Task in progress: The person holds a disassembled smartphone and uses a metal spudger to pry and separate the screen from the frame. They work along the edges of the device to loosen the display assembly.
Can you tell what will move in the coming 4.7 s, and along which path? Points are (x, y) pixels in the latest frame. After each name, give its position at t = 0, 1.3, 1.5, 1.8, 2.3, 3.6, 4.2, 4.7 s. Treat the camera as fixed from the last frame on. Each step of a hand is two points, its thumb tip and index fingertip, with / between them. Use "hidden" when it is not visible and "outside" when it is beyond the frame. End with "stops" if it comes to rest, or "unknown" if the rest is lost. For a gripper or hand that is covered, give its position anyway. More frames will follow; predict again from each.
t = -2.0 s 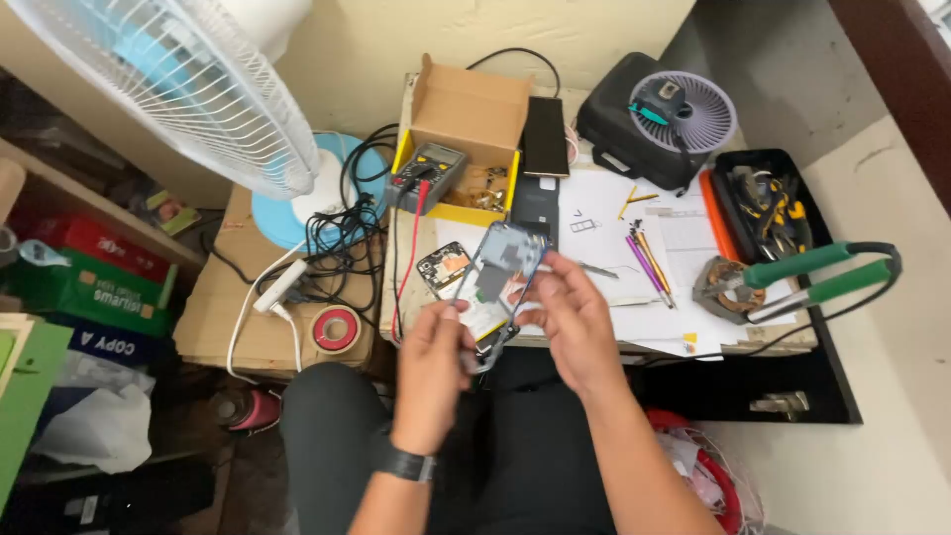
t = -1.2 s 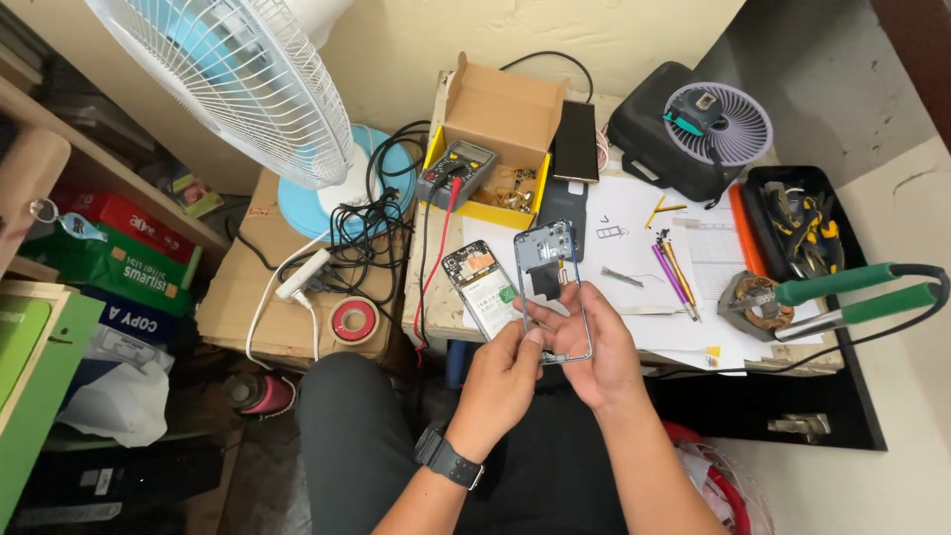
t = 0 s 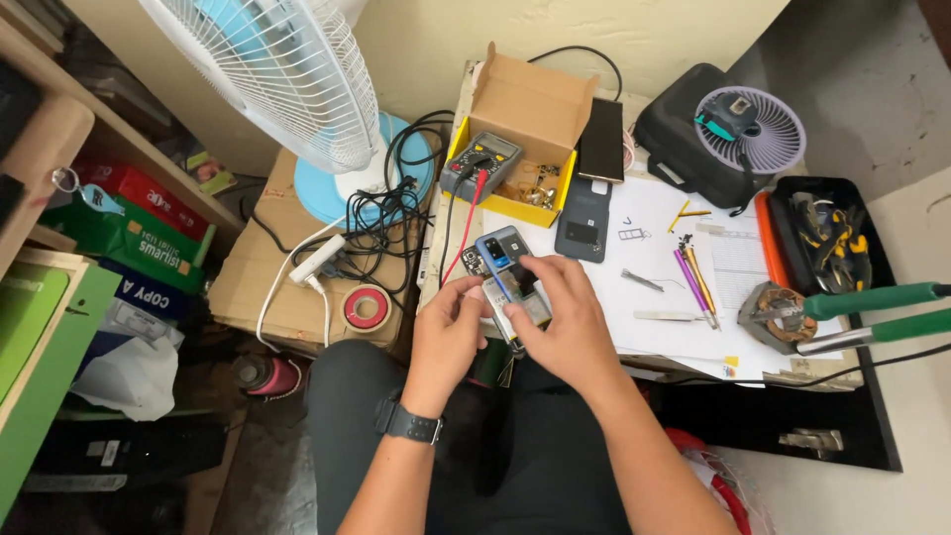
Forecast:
left hand: (474, 292)/(481, 282) (468, 294)/(476, 276) (468, 295)/(475, 277) (467, 294)/(475, 274) (467, 293)/(476, 273) (466, 295)/(471, 280) (468, 292)/(469, 272) (467, 289)/(471, 264)
right hand: (509, 309)/(522, 258) (496, 313)/(495, 287) (495, 313)/(495, 286) stops

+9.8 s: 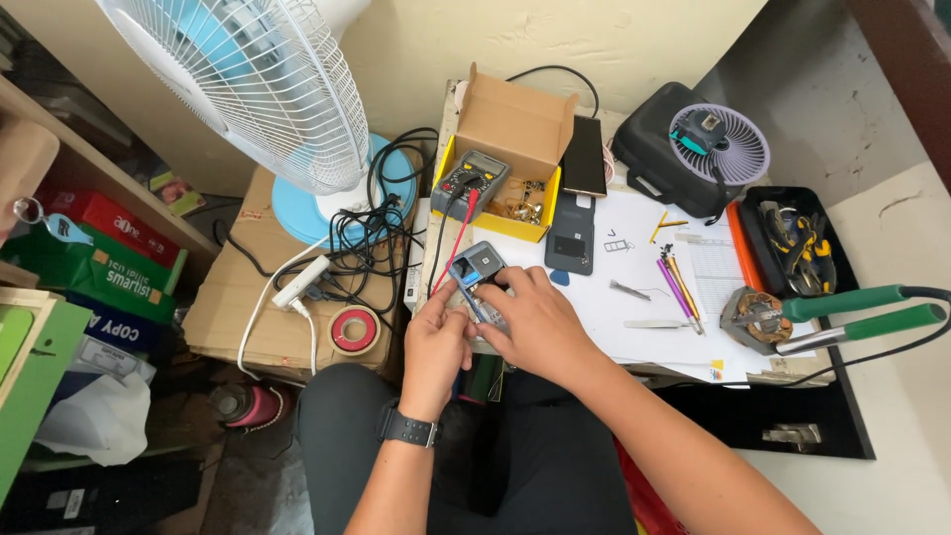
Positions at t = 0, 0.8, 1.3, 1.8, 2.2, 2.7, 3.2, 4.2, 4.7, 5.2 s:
blue-gray phone midframe: (487, 288) (486, 286) (491, 296) (493, 296) (494, 297) (506, 311) (529, 308) (526, 287) (511, 306) (472, 322)
opened smartphone body with black screen: (486, 294) (486, 292) (494, 303) (494, 302) (497, 302) (509, 313) (533, 312) (531, 294) (509, 327) (470, 347)
left hand: (462, 310)/(453, 283) (462, 315)/(454, 287) (523, 495)/(539, 473) (509, 376)/(519, 342) (476, 348)/(477, 329) (481, 337)/(487, 319) (485, 322)/(531, 315) (494, 309)/(534, 281) (441, 306)/(478, 280) (385, 326)/(453, 297)
right hand: (487, 329)/(482, 299) (484, 326)/(476, 296) (489, 347)/(518, 286) (490, 353)/(521, 292) (499, 349)/(535, 282) (523, 360)/(545, 300) (547, 370)/(578, 296) (548, 359)/(572, 289) (567, 348)/(521, 340) (547, 335)/(512, 337)

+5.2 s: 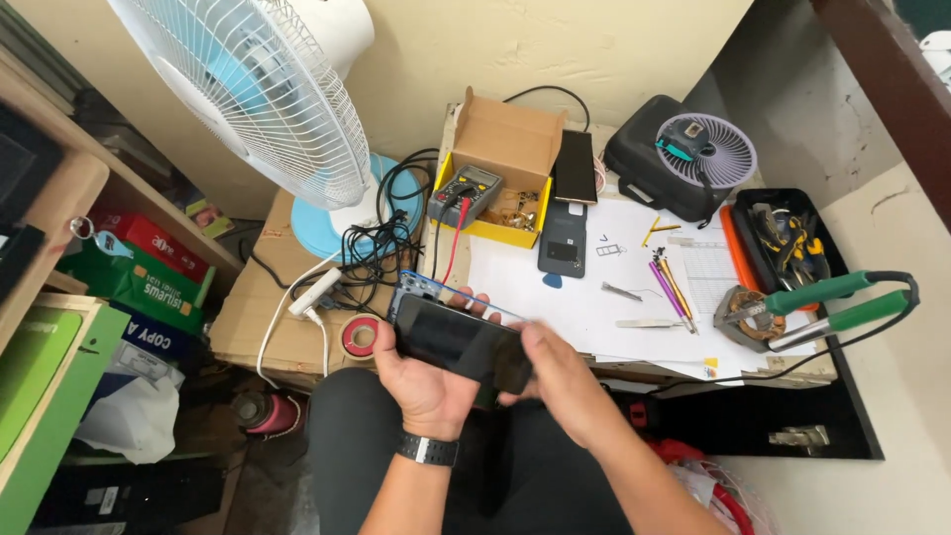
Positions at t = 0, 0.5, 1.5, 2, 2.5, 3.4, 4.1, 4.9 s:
blue-gray phone midframe: (462, 318) (446, 318) (452, 334) (456, 338) (484, 321) (524, 299) (512, 303) (530, 288)
opened smartphone body with black screen: (461, 342) (445, 339) (453, 316) (459, 325) (484, 322) (524, 306) (514, 309) (531, 293)
left hand: (382, 321)/(444, 295) (370, 321)/(437, 296) (372, 318)/(427, 289) (378, 321)/(430, 296) (399, 348)/(431, 289) (485, 313)/(494, 293) (470, 316)/(477, 302) (490, 296)/(497, 282)
right hand: (532, 328)/(503, 334) (476, 386)/(465, 326) (483, 355)/(468, 307) (489, 338)/(494, 299) (523, 332)/(518, 310) (558, 309)/(552, 288) (610, 266)/(599, 263) (617, 233)/(607, 238)

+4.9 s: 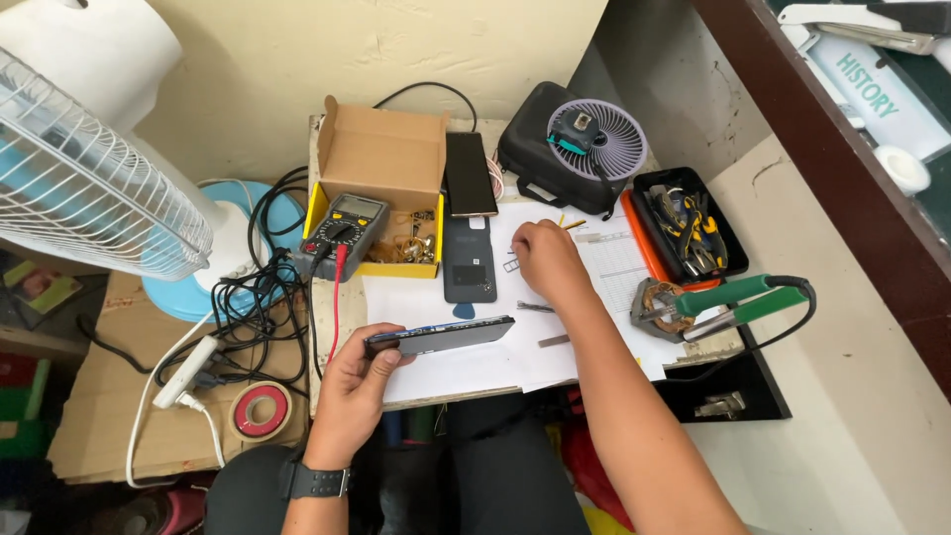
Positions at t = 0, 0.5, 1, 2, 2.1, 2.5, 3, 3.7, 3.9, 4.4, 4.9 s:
opened smartphone body with black screen: (440, 337) (439, 337) (433, 332) (426, 324) stops
tiny dark phone side button: hidden hidden hidden (528, 340) (527, 339) (524, 335) (529, 337) (534, 340) (533, 339) (509, 348) (487, 357)
left hand: (394, 352)/(400, 331) (393, 350)/(400, 330) (388, 348)/(393, 328) (378, 339)/(382, 320) stops
right hand: (524, 243)/(515, 249) (526, 237)/(524, 244) (546, 291)/(542, 290) (533, 346)/(524, 331) (531, 345)/(523, 332) (527, 343)/(523, 329) (530, 346)/(527, 329) (535, 350)/(530, 330) (535, 350)/(533, 332) (528, 352)/(533, 336) (497, 357)/(487, 356)

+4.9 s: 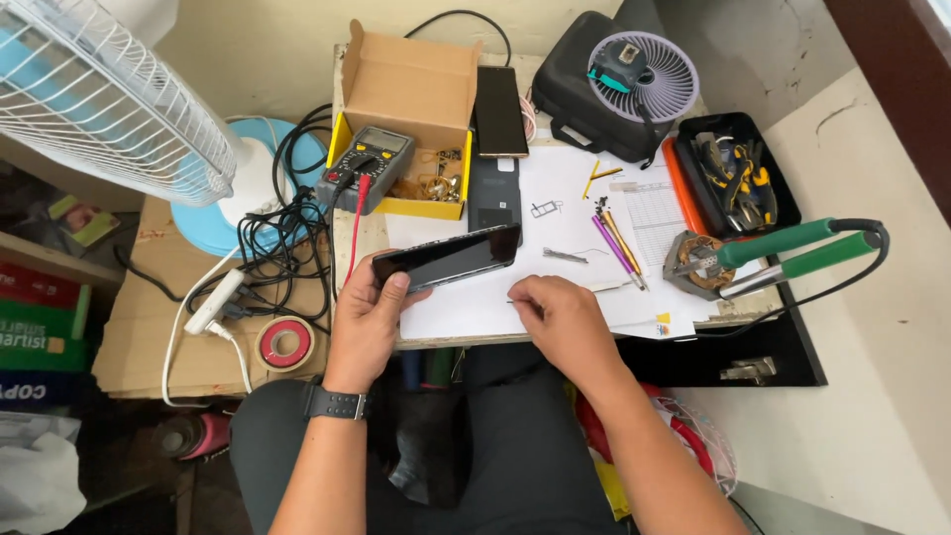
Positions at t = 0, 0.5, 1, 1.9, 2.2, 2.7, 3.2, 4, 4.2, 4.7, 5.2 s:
silver metal tweezers: (609, 287) (609, 287) (609, 287) (623, 280) (609, 288) (561, 278) (544, 277) (545, 279) (546, 279) (554, 284) hidden
right hand: (521, 302)/(511, 300) (524, 306)/(513, 300) (625, 301)/(618, 290) (614, 312)/(591, 281) (571, 301)/(565, 290) (540, 297)/(544, 283) (534, 296)/(536, 286) (538, 297)/(537, 289) (536, 297)/(536, 287) (554, 302)/(545, 306) (535, 310)/(518, 302)

